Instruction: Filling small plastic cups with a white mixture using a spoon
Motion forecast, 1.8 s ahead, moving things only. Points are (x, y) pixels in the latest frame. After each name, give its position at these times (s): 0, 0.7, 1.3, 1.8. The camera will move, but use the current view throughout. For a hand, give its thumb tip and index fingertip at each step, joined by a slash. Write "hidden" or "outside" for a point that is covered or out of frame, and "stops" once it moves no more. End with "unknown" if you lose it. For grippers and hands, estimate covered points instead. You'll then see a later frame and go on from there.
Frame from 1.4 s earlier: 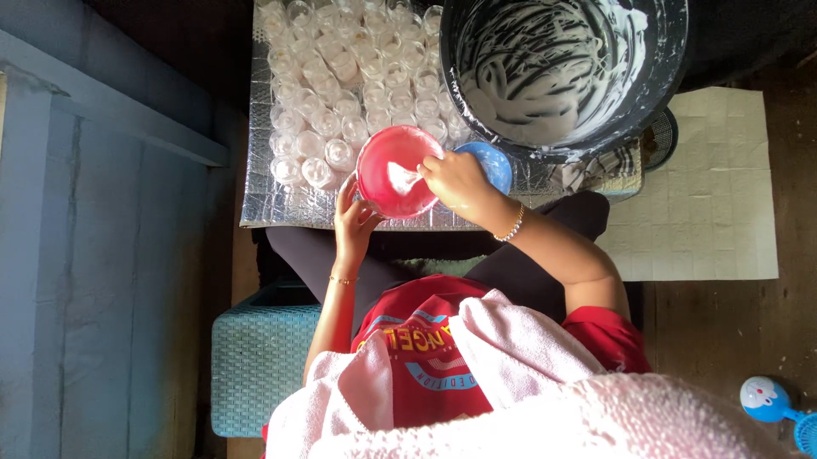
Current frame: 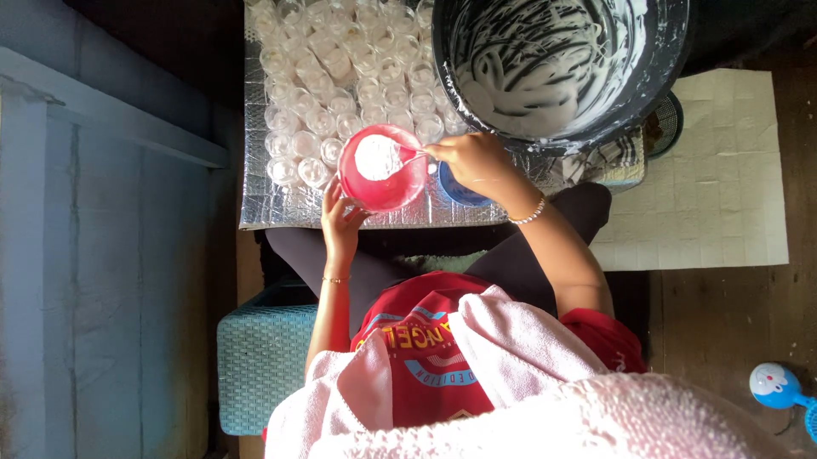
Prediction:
pink plastic bowl: (382, 168) (360, 166) (385, 156) (495, 177)
red plastic spoon: (393, 157) (415, 155) (489, 138) (509, 188)
left hand: (372, 210)/(359, 204) (357, 206)/(339, 204) (379, 204)/(364, 203) (465, 204)/(461, 199)
right hand: (444, 155)/(431, 156) (463, 162)/(450, 155) (528, 177)/(516, 156) (529, 210)/(522, 194)

